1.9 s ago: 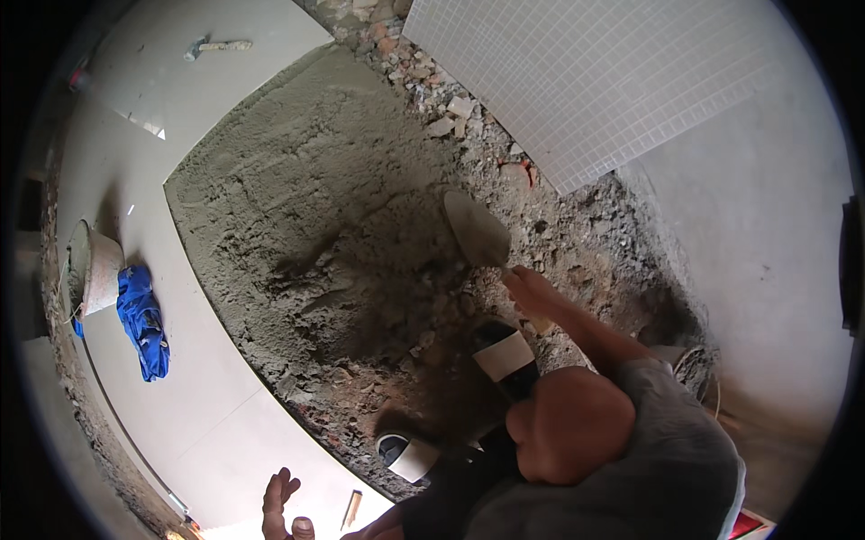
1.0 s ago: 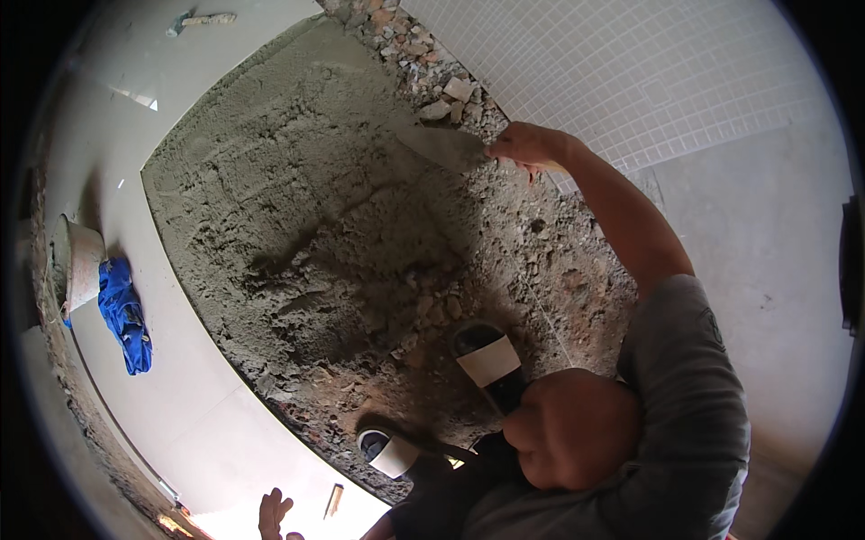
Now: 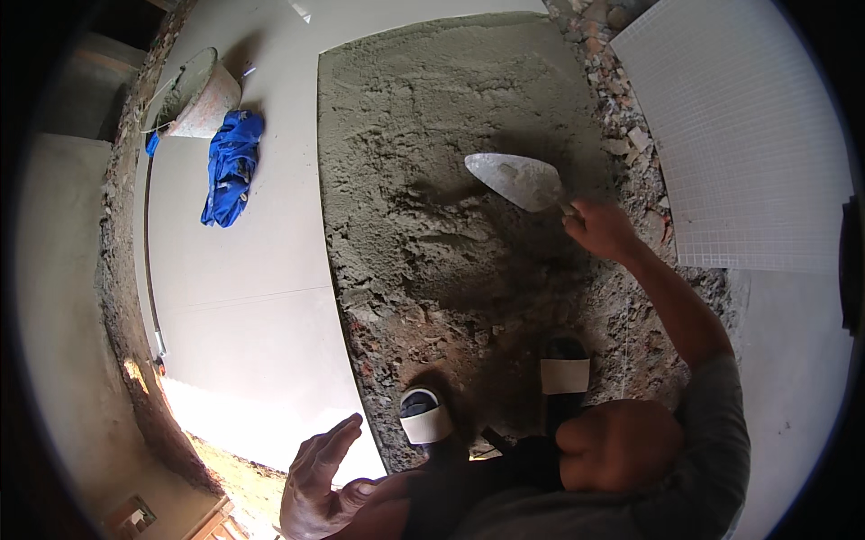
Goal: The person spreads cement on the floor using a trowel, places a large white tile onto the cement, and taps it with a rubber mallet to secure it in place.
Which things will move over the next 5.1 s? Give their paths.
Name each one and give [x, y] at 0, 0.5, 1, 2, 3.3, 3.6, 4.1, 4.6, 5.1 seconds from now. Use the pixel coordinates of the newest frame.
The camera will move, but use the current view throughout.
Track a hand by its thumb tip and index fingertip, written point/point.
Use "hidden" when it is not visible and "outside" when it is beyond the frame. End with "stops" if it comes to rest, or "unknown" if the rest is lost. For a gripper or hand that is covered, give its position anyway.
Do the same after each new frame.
metal trowel with wooden handle: [524, 185] [456, 241] [497, 242] [475, 283] [417, 285] [383, 308] [374, 300] [393, 285] [397, 262]
left hand: [387, 491]/[353, 423] [410, 538]/[381, 481] [392, 525]/[375, 474] outside outside outside outside outside outside
right hand: [568, 221]/[576, 214] [515, 255]/[507, 244] [542, 279]/[540, 262] [530, 316]/[528, 300] [427, 320]/[437, 339] [403, 323]/[426, 331] [396, 310]/[422, 315] [427, 297]/[442, 291] [432, 278]/[440, 276]

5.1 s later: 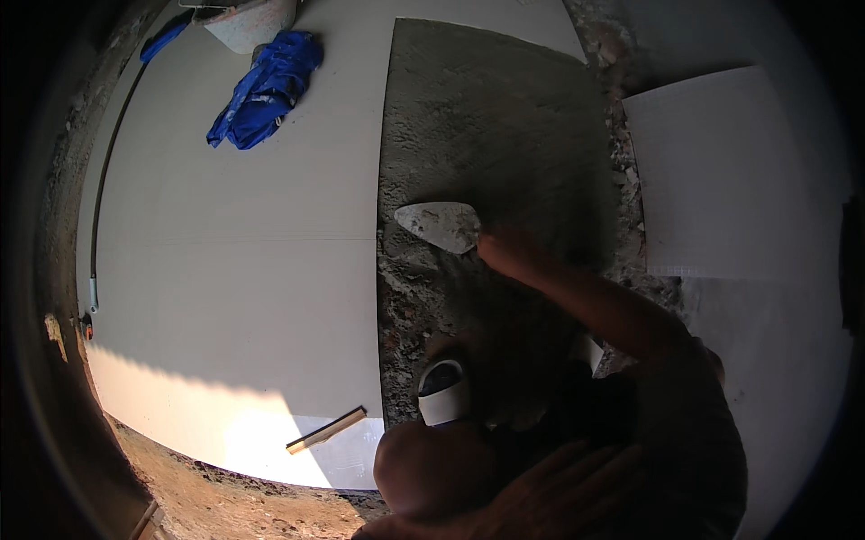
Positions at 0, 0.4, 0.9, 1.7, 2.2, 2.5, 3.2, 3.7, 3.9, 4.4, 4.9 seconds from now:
metal trowel with wooden handle: [447, 227] [441, 192] [467, 220] [576, 265] [570, 245] [602, 247] [526, 237] [497, 227] [524, 237] [567, 259] [585, 286]
left hand: [605, 539]/[647, 476] [607, 524]/[645, 459] [613, 487]/[648, 449] [625, 488]/[664, 454] [611, 475]/[638, 439] [604, 472]/[636, 435] [623, 475]/[655, 431] stops
right hand: [485, 246]/[489, 247] [468, 221]/[470, 224] [491, 267]/[500, 266] [577, 292]/[585, 294] [589, 278]/[592, 273] [615, 280]/[618, 275] [546, 288]/[557, 290] [519, 263]/[518, 274] [520, 277]/[518, 283] [574, 293]/[564, 307] [586, 324]/[597, 324]

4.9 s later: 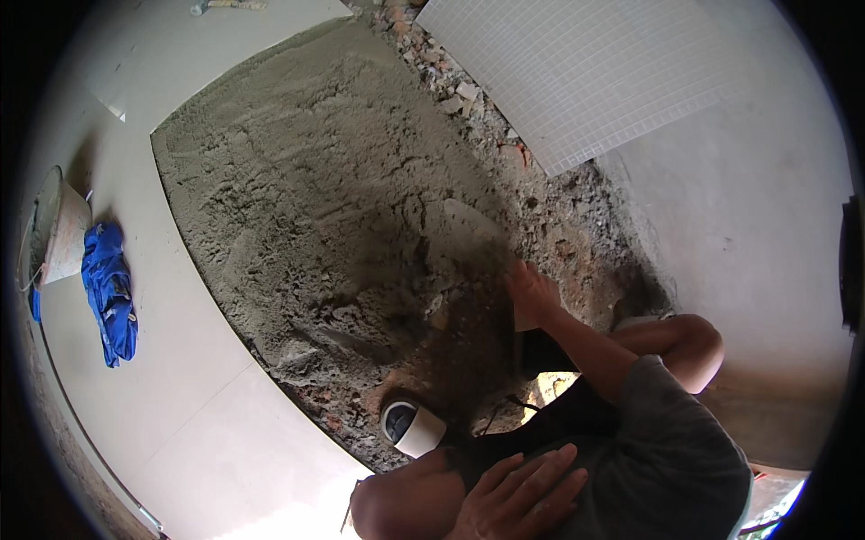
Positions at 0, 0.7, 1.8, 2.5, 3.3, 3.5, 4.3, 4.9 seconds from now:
metal trowel with wooden handle: [480, 243] [499, 239] [493, 224] [490, 251] [405, 269] [383, 213] [329, 100] [236, 186]
left hand: [568, 502]/[582, 473] [555, 514]/[570, 487] [557, 516]/[572, 492] [548, 523]/[560, 498] [548, 533]/[550, 513] outside/[544, 514] [187, 325]/[166, 339] [192, 326]/[169, 340]
right hand: [504, 281]/[517, 272] [511, 274]/[518, 259] [510, 255]/[513, 263] [512, 287]/[519, 272] [441, 294]/[446, 300] [401, 251]/[407, 260] [330, 150]/[347, 128] [244, 193]/[262, 204]

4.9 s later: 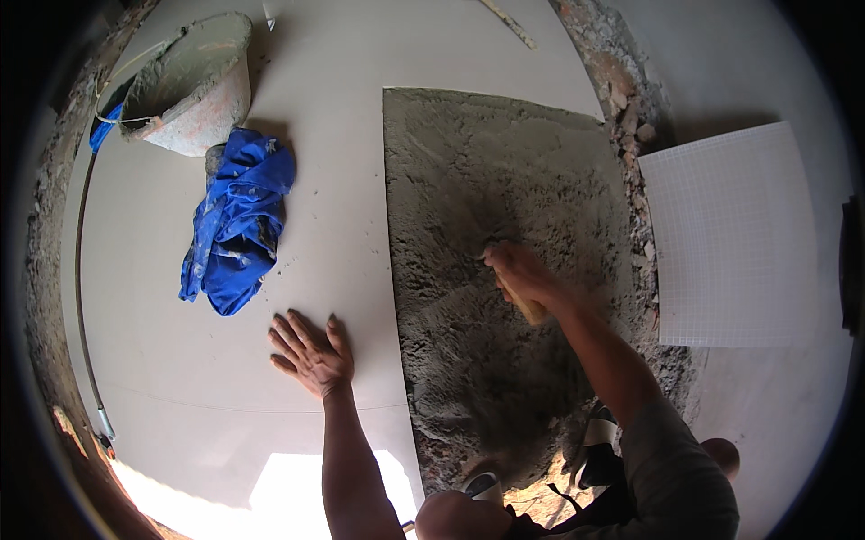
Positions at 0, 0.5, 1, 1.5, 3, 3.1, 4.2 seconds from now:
metal trowel with wooden handle: [478, 232] [491, 151] [441, 114] [474, 340] [629, 147] [629, 147] [663, 380]
right hand: [492, 252]/[492, 266] [521, 203]/[534, 193] [464, 136]/[470, 131] [509, 343]/[509, 322] [640, 170]/[650, 172] [642, 172]/[651, 173] [658, 413]/[657, 416]

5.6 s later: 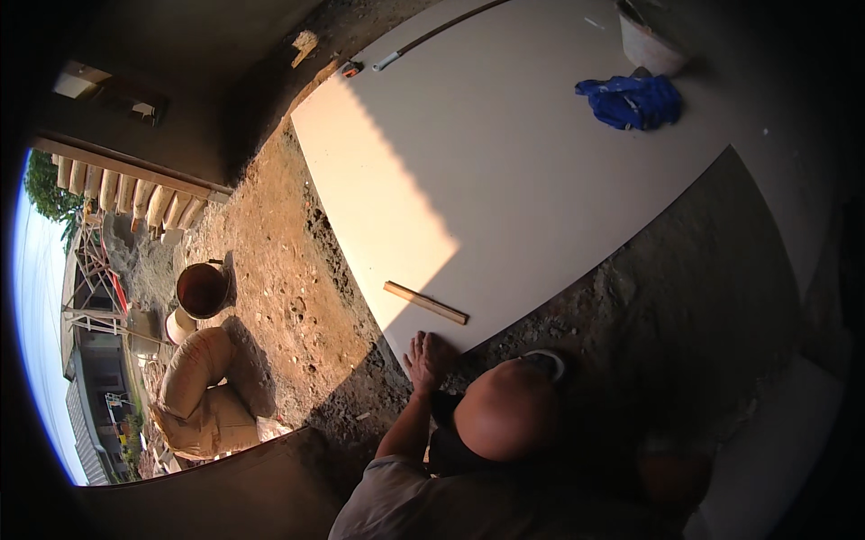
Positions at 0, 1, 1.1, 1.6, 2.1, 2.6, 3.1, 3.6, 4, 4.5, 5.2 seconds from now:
large white tile with grid-patterned back: [770, 445] [770, 445] [770, 445] hidden [774, 498] [778, 493] [764, 508] [790, 394] [767, 422] [768, 413] [749, 379]
left hand: [446, 353]/[427, 334] [464, 259]/[454, 256] [482, 242]/[472, 238] [613, 202]/[610, 200] [625, 236]/[615, 234] [738, 322]/[734, 312] unknown
right hand: [657, 404]/[660, 410] [622, 519]/[613, 527] [656, 534]/[653, 537] unknown

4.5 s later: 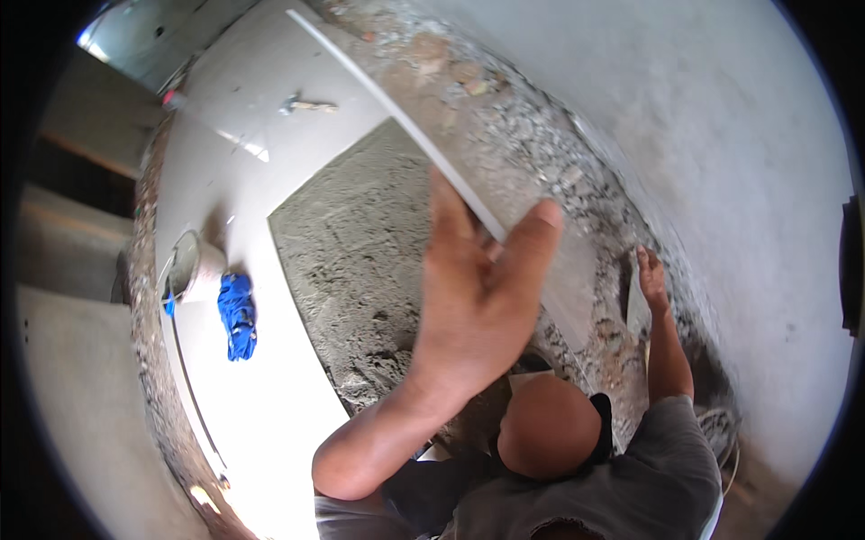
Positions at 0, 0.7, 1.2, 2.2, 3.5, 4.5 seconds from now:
large white tile with grid-patterned back: [480, 175] [468, 202] [443, 210] [421, 238] [411, 247] [406, 257]
left hand: [545, 212]/[492, 151] [447, 244]/[413, 196] [361, 273]/[335, 213] [315, 345]/[328, 361] [303, 335]/[315, 346] [302, 337]/[309, 343]
right hand: [637, 252]/[638, 253] [561, 209]/[565, 203] [554, 188]/[555, 197] [546, 181]/[565, 197] [501, 179]/[522, 201] [515, 206]/[502, 195]

